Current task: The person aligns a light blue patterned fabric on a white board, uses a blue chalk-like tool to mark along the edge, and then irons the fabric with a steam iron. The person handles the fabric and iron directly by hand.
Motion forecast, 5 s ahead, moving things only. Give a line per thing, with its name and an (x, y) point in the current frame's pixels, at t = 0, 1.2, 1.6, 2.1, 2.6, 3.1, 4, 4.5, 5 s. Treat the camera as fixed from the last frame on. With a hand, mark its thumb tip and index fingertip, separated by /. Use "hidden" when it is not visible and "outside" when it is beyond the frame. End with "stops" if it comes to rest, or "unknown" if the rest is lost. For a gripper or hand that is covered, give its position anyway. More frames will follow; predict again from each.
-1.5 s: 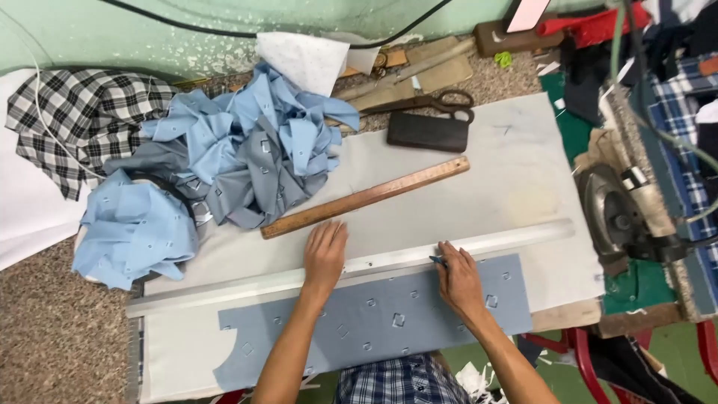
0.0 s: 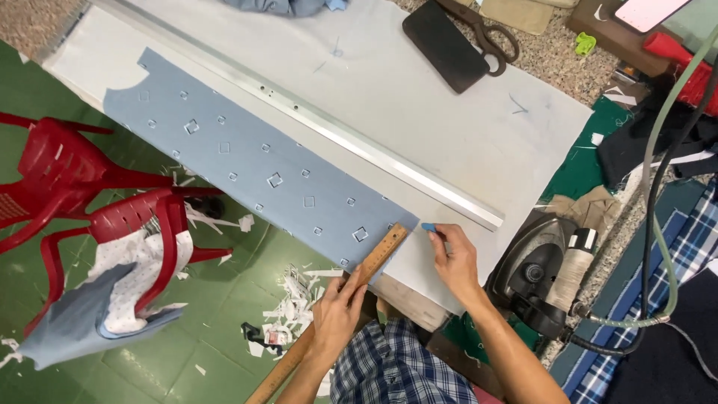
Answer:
wooden ruler: (326, 318) (334, 317) (329, 317) (268, 294) (95, 207) (36, 149) (43, 130) stops
blue tailor's chalk: (429, 227) (412, 220) (440, 231) (428, 226) (311, 137) (151, 52) (146, 48) (140, 47) (143, 52)
left hand: (362, 289)/(357, 265) (371, 281)/(365, 261) (368, 282)/(362, 261) (303, 255)/(294, 237) (134, 163)/(117, 144) (91, 126)/(80, 108) (106, 108)/(107, 95) stops
right hand: (431, 236)/(432, 227) (417, 226)/(415, 217) (446, 239)/(448, 229) (435, 235)/(433, 227) (312, 143)/(315, 140) (147, 53)/(159, 57) (149, 51)/(152, 48) (143, 48)/(146, 45) (148, 57)/(148, 54)

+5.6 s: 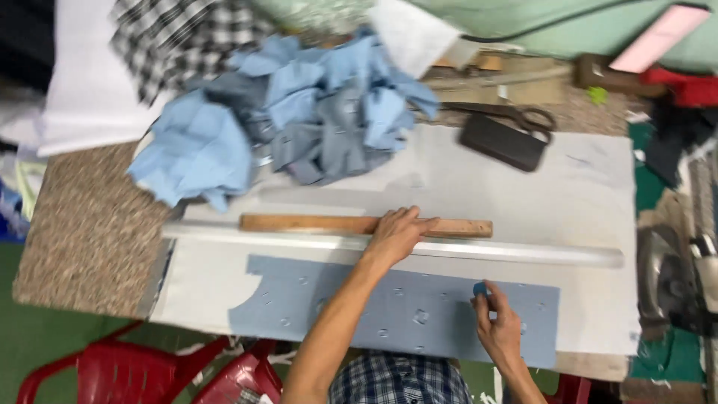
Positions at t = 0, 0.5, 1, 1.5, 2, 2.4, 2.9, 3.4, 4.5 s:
wooden ruler: (366, 226) (421, 205) stops
long metal straightedge: (393, 246) (393, 245) (408, 268) (405, 298) (408, 295) (411, 295) (414, 293) (405, 295) (397, 294)
blue tailor's chalk: (480, 288) (591, 287) (583, 262) (577, 295) (584, 307) (536, 315) (539, 314) (531, 321) (531, 319)
left hand: (420, 234)/(438, 218) (432, 257)/(439, 236) (432, 279)/(442, 263) (428, 308)/(437, 290) (418, 308)/(413, 287) (353, 296)/(316, 289) (350, 291)/(314, 280) (349, 291)/(323, 282) (359, 291)/(320, 281)
right hand: (478, 300)/(484, 283) (567, 301)/(580, 283) (562, 293)/(574, 261) (553, 320)/(568, 296) (559, 324)/(573, 304) (520, 344)/(529, 316) (528, 343)/(532, 318) (519, 353)/(524, 325) (521, 348)/(525, 320)

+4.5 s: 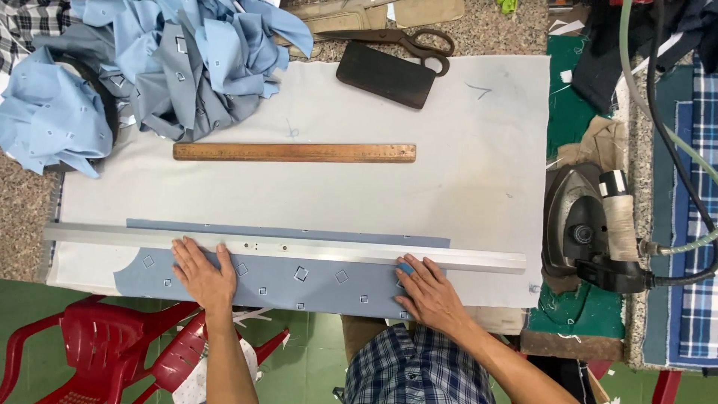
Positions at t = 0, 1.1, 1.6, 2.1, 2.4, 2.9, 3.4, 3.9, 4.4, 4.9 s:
long metal straightedge: (285, 248) (301, 249) (269, 244) (220, 247) (218, 254) (210, 250) (212, 251) (247, 248) (265, 247) (228, 251)
blue tailor's chalk: (405, 267) (410, 267) (394, 268) (245, 240) (171, 226) (162, 225) (149, 223) (285, 235) (290, 228) (236, 228)
right hand: (394, 297)/(395, 269) (398, 297)/(402, 271) (384, 300)/(381, 273) (222, 226)/(219, 219) (175, 228)/(174, 223) (167, 226)/(167, 220) (155, 224)/(157, 222) (289, 238)/(290, 237) (294, 232)/(293, 225) (238, 231)/(239, 224)

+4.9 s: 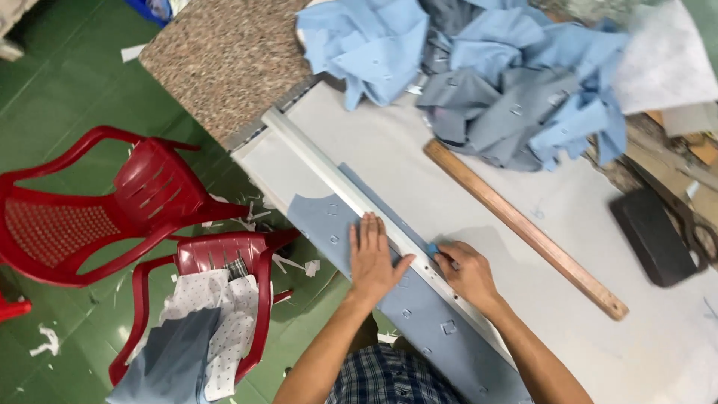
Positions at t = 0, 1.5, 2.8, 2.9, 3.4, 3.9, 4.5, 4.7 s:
long metal straightedge: (432, 275) (443, 284) (472, 304) (472, 304) (474, 308) (476, 308) (484, 323) (484, 323)
blue tailor's chalk: (433, 249) (539, 348) (515, 335) hidden hidden hidden (649, 364) (667, 357)
left hand: (418, 256)/(382, 222) (423, 265)/(389, 227) outside/(535, 374) outside/(535, 374) outside/(534, 373) outside/(537, 376) outside/(531, 373) (502, 381)/(503, 341)
right hand: (435, 255)/(436, 248) (533, 351)/(530, 344) (509, 334)/(498, 323) (539, 366)/(527, 353) (570, 384)/(561, 369) outside/(574, 399) (630, 362)/(638, 343) (652, 374)/(678, 359)

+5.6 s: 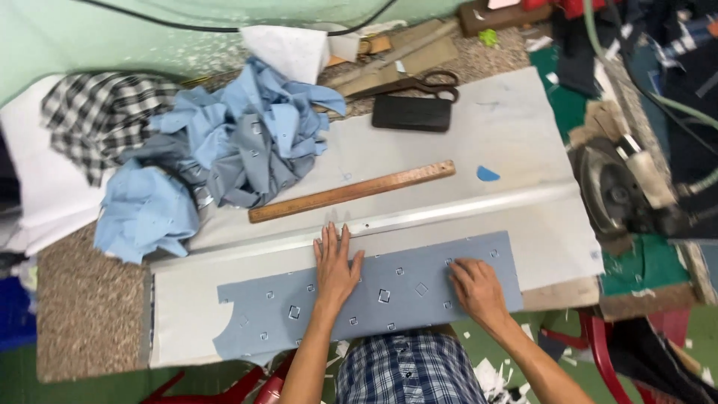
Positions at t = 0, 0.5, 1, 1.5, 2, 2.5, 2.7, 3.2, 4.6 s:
long metal straightedge: (365, 226) (376, 207) stops
blue-grey patterned fabric panel: (370, 294) (371, 291) (197, 236) (185, 229) stops
blue-grey patterned fabric panel: (252, 166) (252, 166) (252, 166) (238, 176) (426, 239) (425, 248) (414, 260) (392, 267) (358, 232)
left hand: (363, 251)/(346, 227) (376, 307)/(359, 286) (132, 247)/(108, 224) (266, 270)/(257, 253) (301, 244)/(288, 229) (388, 299)/(376, 278) (342, 308)/(345, 291) (309, 317)/(303, 310) (277, 313)/(278, 301)
right hand: (453, 276)/(450, 266) (400, 277)/(407, 277) (253, 199)/(266, 191) (276, 187)/(294, 205) (528, 259)/(547, 251) (477, 294)/(487, 291) (473, 302)/(476, 303) (491, 299)/(493, 301) (479, 254)/(480, 235)

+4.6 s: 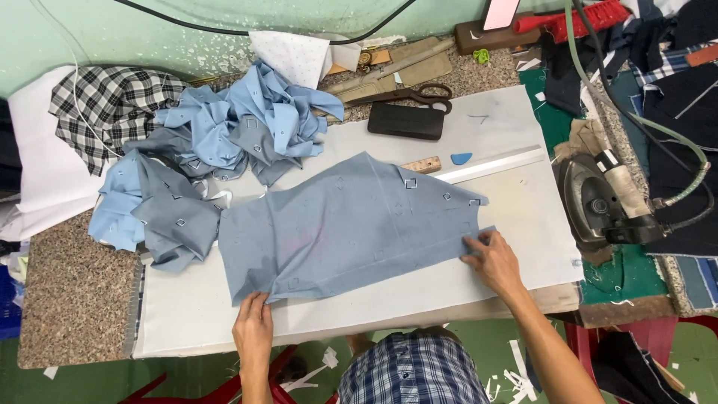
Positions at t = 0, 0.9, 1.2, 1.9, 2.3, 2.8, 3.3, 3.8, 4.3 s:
long metal straightedge: (471, 171) (471, 171) (471, 171) (471, 171) (471, 171) (353, 209) (363, 232) (363, 232) (354, 234)
blue-grey patterned fabric panel: (177, 219) (177, 219) (177, 219) (177, 219) (177, 219) (177, 219) (177, 219) (177, 139) (219, 138)
blue-grey patterned fabric panel: (348, 230) (366, 274) (367, 271) (367, 288) (367, 289) (373, 291) stops
left hand: (264, 306)/(265, 294) (304, 285)/(287, 266) (284, 303)/(259, 287) (278, 334)/(252, 319) (287, 318)/(264, 302) (353, 227)/(339, 207) (227, 243)/(185, 266) (247, 180)/(211, 158) (315, 244)/(314, 230)
right hand: (464, 258)/(467, 239) (472, 266)/(487, 243) (462, 311)/(483, 281) (459, 313)/(473, 280) (448, 292)/(453, 269) (417, 272)/(422, 251) (441, 270)/(449, 248) (432, 257)/(437, 242) (473, 225)/(467, 213)

